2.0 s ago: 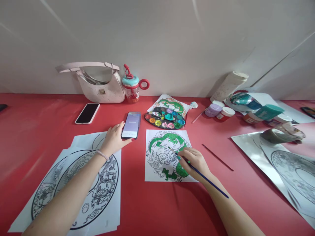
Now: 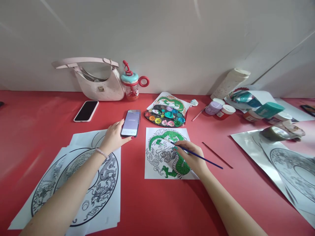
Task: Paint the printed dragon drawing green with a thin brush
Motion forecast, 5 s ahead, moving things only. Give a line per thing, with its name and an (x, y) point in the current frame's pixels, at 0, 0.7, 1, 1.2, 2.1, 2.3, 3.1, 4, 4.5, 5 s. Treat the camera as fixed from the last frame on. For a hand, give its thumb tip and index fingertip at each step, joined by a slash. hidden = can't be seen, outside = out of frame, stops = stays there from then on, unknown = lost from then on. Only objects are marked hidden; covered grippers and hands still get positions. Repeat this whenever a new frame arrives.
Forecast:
right hand: (176, 147)/(175, 146) (175, 147)/(175, 151) stops

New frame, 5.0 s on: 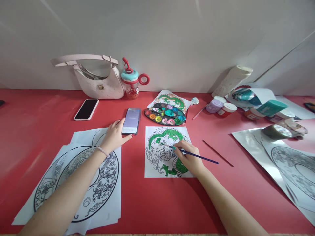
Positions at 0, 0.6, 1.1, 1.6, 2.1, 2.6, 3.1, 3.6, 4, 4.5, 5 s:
left hand: (133, 134)/(125, 118) (133, 134)/(125, 118) (133, 134)/(125, 118) (132, 134)/(125, 118) (133, 134)/(124, 118) (132, 134)/(125, 118) (132, 134)/(125, 118) (133, 134)/(125, 118) (132, 134)/(126, 118) (125, 123)/(123, 116) (129, 109)/(132, 106)

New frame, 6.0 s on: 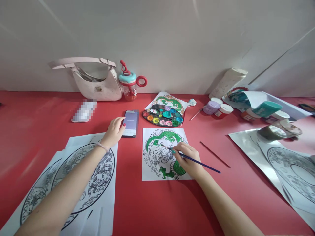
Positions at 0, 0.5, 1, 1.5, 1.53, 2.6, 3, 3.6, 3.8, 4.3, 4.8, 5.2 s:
left hand: (124, 124)/(126, 118) (125, 124)/(126, 118) (125, 124)/(126, 118) (124, 124)/(125, 118) (124, 124)/(125, 118) (130, 112)/(133, 110) (130, 113)/(133, 111) (125, 118)/(127, 112) (127, 114)/(128, 108) (132, 117)/(136, 113) (133, 114)/(137, 112) (131, 114)/(136, 112)

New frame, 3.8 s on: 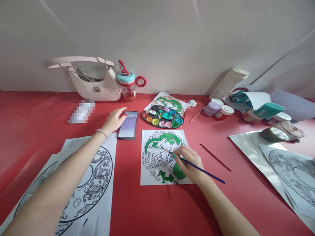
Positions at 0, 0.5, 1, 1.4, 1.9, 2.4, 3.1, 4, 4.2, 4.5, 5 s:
left hand: (126, 115)/(127, 109) (131, 118)/(135, 114) (131, 115)/(136, 113) (129, 115)/(135, 113) (125, 125)/(126, 111) (125, 133)/(126, 117) (121, 126)/(124, 116) (120, 116)/(126, 113) (120, 116)/(126, 113) (120, 119)/(124, 113) (124, 120)/(127, 113)

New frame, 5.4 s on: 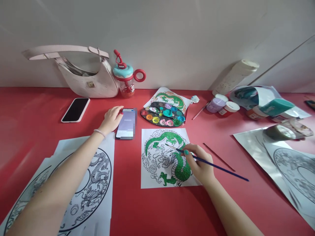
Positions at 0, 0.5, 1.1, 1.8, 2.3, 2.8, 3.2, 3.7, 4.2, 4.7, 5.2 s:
blue thin paintbrush: (204, 161) (210, 157) (200, 168) (200, 166) (200, 164) (195, 168) (210, 180) (208, 192) (200, 188) (190, 171) (190, 165)
dark smartphone with lit screen: (126, 124) (126, 124) (126, 124) (126, 124) (126, 124) (126, 124) (127, 122) (128, 118) (145, 115) (146, 120) (145, 122)
left hand: (122, 114)/(123, 108) (120, 113)/(123, 108) (108, 117)/(114, 115) (146, 102)/(148, 101) (144, 102)/(145, 99) (130, 140)/(119, 120) (129, 136)/(117, 114) (132, 133)/(115, 109) (145, 134)/(131, 110) (147, 139)/(133, 119) (147, 140)/(132, 119)
right hand: (186, 151)/(183, 151) (189, 143)/(187, 143) (181, 146)/(177, 146) (178, 150)/(172, 146) (179, 150)/(173, 145) (177, 150)/(172, 146) (181, 148)/(176, 144) (180, 150)/(175, 145) (185, 148)/(174, 145) (187, 149)/(178, 148) (186, 149)/(178, 147)

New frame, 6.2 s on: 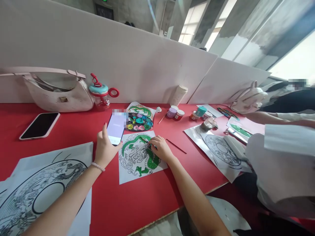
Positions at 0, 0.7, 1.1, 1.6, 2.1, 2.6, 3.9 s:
blue thin paintbrush: (151, 144) (150, 144) (163, 153) stops
dark smartphone with lit screen: (116, 128) (120, 129) (142, 135) (144, 138) (134, 142) (104, 135) (122, 147)
left hand: (121, 141)/(104, 123) (123, 142)/(110, 124) (146, 158)/(132, 132) (146, 159)/(134, 138) (134, 143)/(132, 137) (104, 137)/(104, 129) (114, 158)/(118, 139)
right hand: (152, 145)/(147, 145) (152, 145)/(147, 145) (151, 139)/(148, 130) (150, 143)/(149, 132) (145, 146)/(141, 135) (142, 149)/(136, 143) (130, 134)/(129, 130)

